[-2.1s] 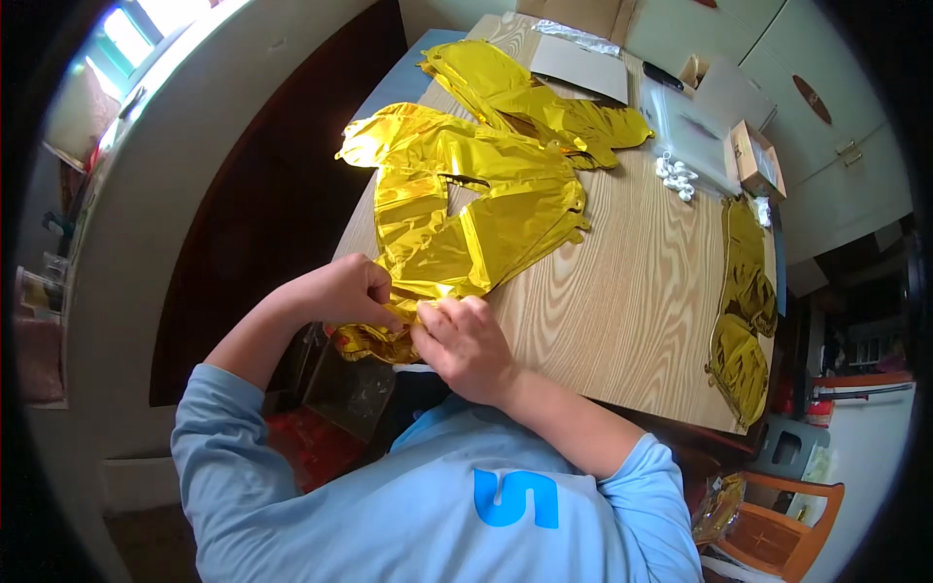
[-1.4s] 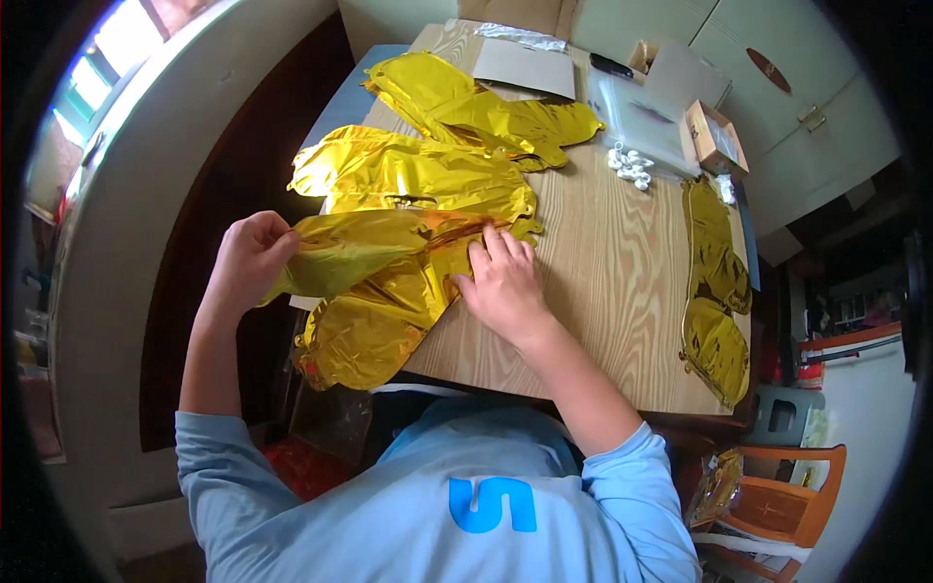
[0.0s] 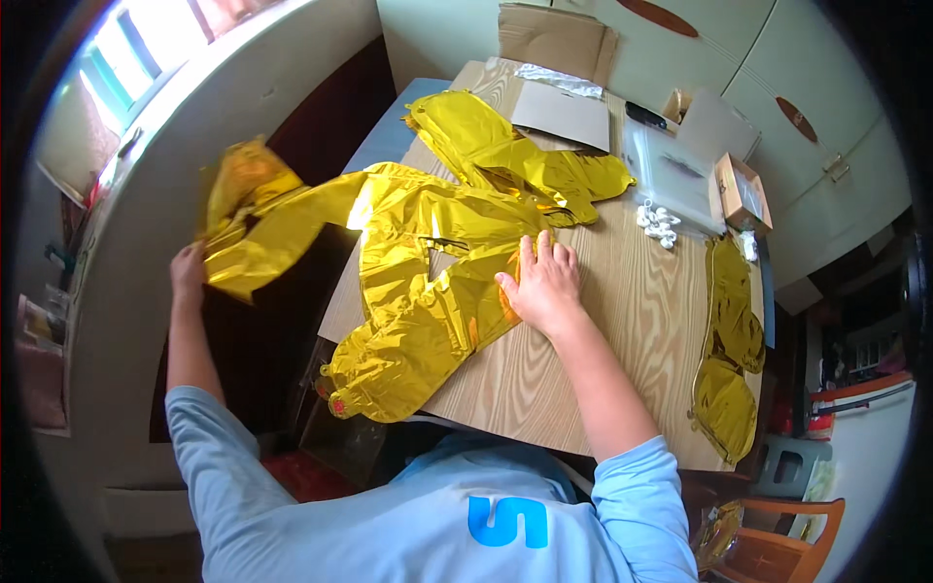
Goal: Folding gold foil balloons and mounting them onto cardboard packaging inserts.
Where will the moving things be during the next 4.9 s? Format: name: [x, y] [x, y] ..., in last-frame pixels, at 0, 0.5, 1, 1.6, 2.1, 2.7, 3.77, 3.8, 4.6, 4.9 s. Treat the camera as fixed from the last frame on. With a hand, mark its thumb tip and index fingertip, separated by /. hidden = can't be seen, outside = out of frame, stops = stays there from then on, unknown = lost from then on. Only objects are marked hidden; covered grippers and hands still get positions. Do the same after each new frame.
gold foil A-shaped balloon: [277, 219] [258, 225] [574, 350] [613, 325] [576, 309] [498, 367] stops
gold foil balloon: [729, 343] [729, 343] [729, 343] [729, 343] [729, 343] [719, 338] [784, 368] [790, 376] [755, 401] [626, 328]
left hand: [200, 240]/[204, 244] [363, 259]/[366, 247] [610, 330]/[613, 293] [542, 327]/[558, 264] [525, 403]/[526, 383] [569, 368]/[591, 334] [696, 330]/[706, 272] [695, 329]/[704, 272] [647, 326]/[664, 297] [523, 374]/[540, 329]
right hand: [501, 275]/[531, 234] [509, 284]/[532, 251] [613, 395]/[629, 351] [694, 291]/[682, 288] [614, 376]/[633, 332] [717, 270]/[726, 275] [816, 372]/[815, 366] [825, 389]/[823, 383] [766, 308]/[762, 304] [619, 239]/[624, 244]

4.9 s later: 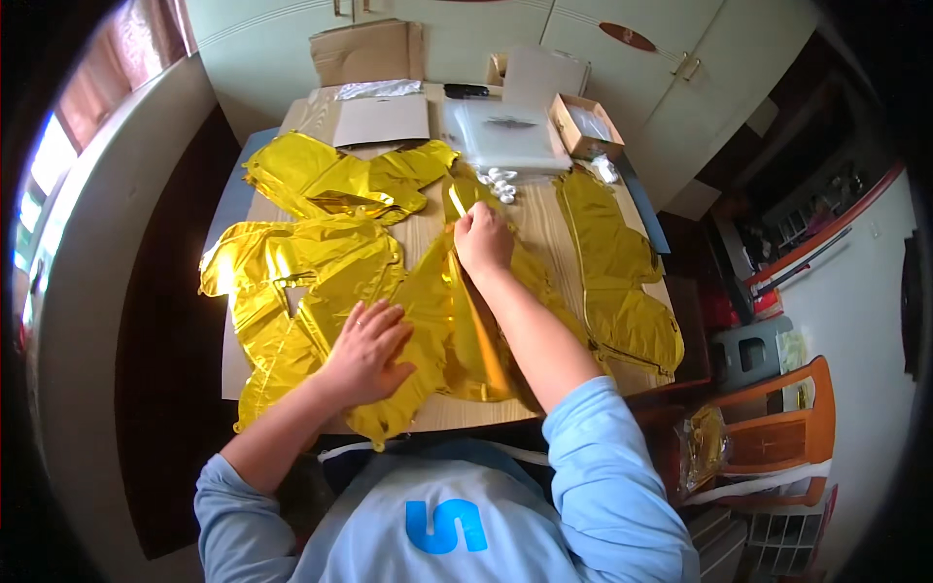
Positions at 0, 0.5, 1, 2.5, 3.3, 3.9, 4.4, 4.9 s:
gold foil balloon: [343, 182] [343, 182] [343, 173] [345, 174] [385, 147] [169, 95] [368, 173] [519, 181]
left hand: [410, 369]/[409, 323] [381, 221]/[376, 203] [410, 198]/[403, 197] [405, 195]/[400, 188] [362, 142]/[358, 143] [141, 54]/[136, 57] [332, 155]/[339, 136] [442, 396]/[452, 355]
right hand: [464, 214]/[471, 216] [459, 231]/[465, 229] [427, 205]/[429, 195] [412, 201]/[415, 197] [411, 213]/[409, 197] [400, 173]/[426, 152] [364, 150]/[358, 85] [633, 109]/[623, 90]

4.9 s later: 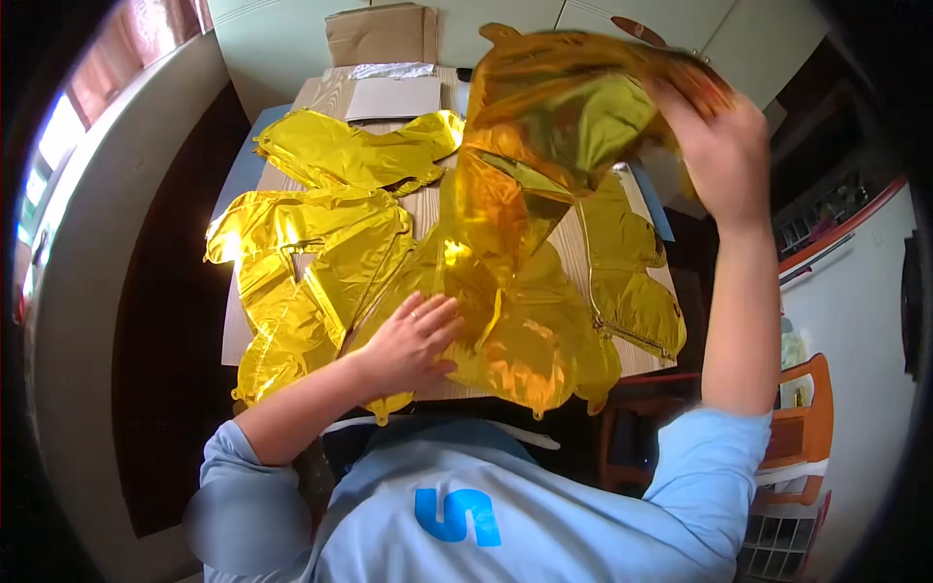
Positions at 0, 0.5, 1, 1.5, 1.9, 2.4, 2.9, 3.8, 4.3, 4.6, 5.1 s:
gold foil balloon: [547, 138] [503, 308] [495, 299] [505, 299] [496, 299] [503, 311] [514, 313] [520, 311] [506, 291] stops
left hand: [451, 367]/[464, 325] [458, 394]/[472, 357] [422, 339]/[424, 329] [462, 337]/[465, 303] [457, 330]/[465, 298] [456, 331]/[465, 300] [465, 332]/[484, 301] [488, 357]/[518, 329] [472, 359]/[522, 328] [478, 349]/[522, 328] [482, 353]/[522, 329]
right hand: [655, 80]/[646, 63] [540, 407]/[534, 394] [538, 397]/[528, 386] [538, 397]/[531, 384] [535, 398]/[527, 387] [539, 444]/[543, 416] [569, 416]/[548, 411] [564, 400]/[570, 396] [503, 436]/[507, 411] [540, 385]/[541, 358] [532, 388]/[534, 356]

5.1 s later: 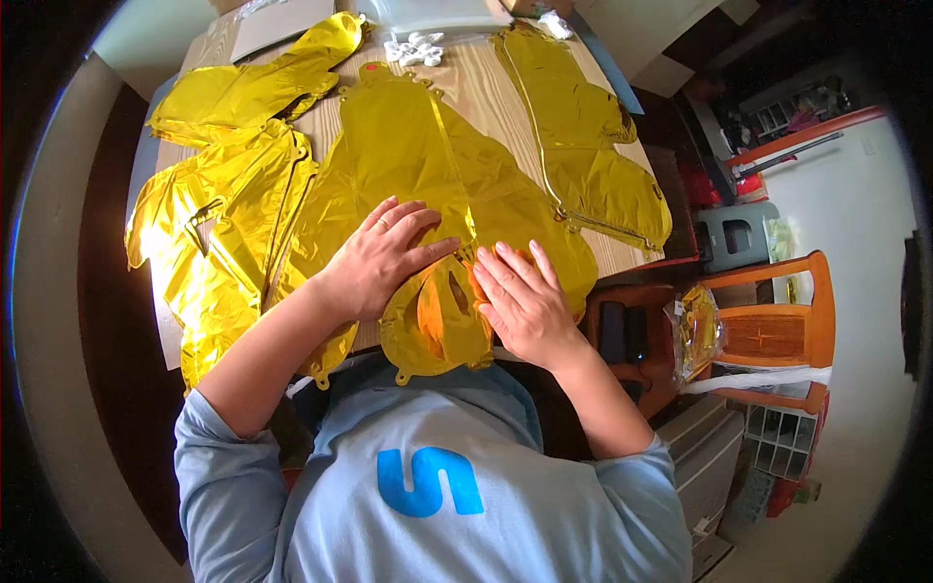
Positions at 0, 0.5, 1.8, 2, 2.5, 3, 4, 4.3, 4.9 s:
left hand: [415, 277]/[458, 238] [427, 258]/[460, 220] [448, 289]/[477, 252] [450, 286]/[477, 247] [412, 226]/[410, 179] stops
right hand: [485, 306]/[479, 267] [482, 307]/[482, 264] [488, 334]/[486, 358] [487, 328]/[486, 356] [503, 173]/[522, 167] [489, 147]/[491, 133] [480, 188]/[462, 170] [453, 182]/[439, 149] [454, 183]/[441, 151]

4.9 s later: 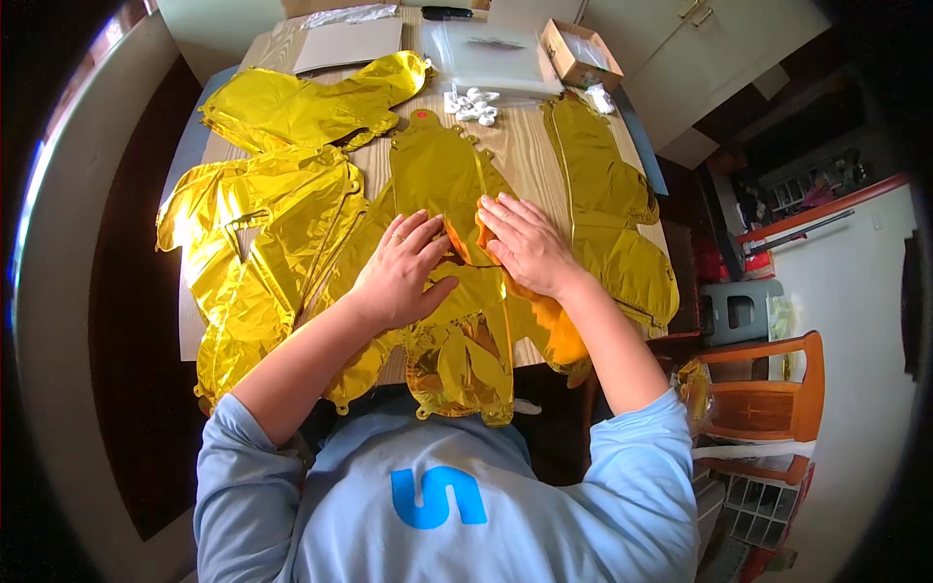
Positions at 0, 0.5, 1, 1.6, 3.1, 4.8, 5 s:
gold foil A-shaped balloon: [372, 248] [372, 248] [372, 248] [372, 248] [462, 298] [444, 285] [444, 285]
gold foil balloon: [459, 262] [453, 254] [451, 263] [451, 263] [440, 196] [450, 198] [450, 198]
left hand: [452, 280]/[449, 234] [430, 276]/[429, 229] [386, 327]/[385, 280] [449, 291]/[452, 239] [428, 300]/[451, 254] [380, 289]/[373, 266] [328, 414]/[339, 420]
right hand: [490, 243]/[482, 210] [488, 248]/[480, 206] [495, 240]/[486, 200] [493, 242]/[481, 203] [515, 278]/[515, 248] [483, 352]/[489, 296] [460, 355]/[457, 314]

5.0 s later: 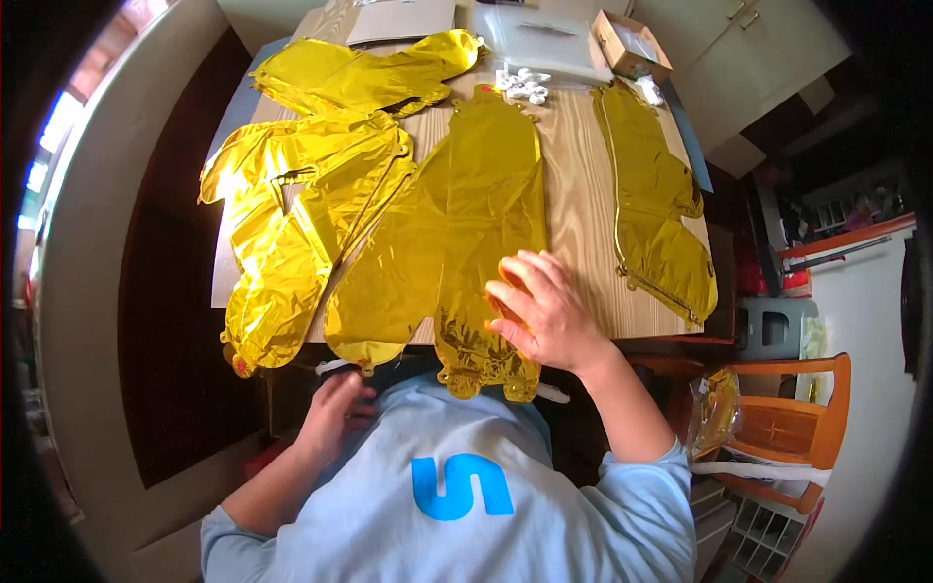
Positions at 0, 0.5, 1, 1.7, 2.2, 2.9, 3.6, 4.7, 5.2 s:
gold foil A-shaped balloon: [452, 255] [482, 261] [499, 259] [495, 249] [494, 248] [495, 241] [492, 243] [488, 209] hidden
gold foil balloon: [493, 168] [493, 168] [494, 155] [491, 156] [487, 156] [489, 147] [490, 147] [459, 100] [459, 100]
left hand: [354, 373]/[364, 381] [439, 358]/[446, 347] [446, 287]/[464, 247] [447, 269]/[453, 219] [436, 265]/[448, 228] [441, 211]/[446, 173] [458, 221]/[457, 173] [484, 318]/[477, 247] [469, 309]/[481, 272]
right hand: [495, 323]/[496, 281] [492, 319]/[492, 290] [551, 269]/[547, 257] [460, 345]/[452, 320] [450, 345]/[446, 308] [452, 342]/[445, 309] [447, 345]/[441, 311] [408, 36]/[425, 22] [351, 47]/[382, 29]

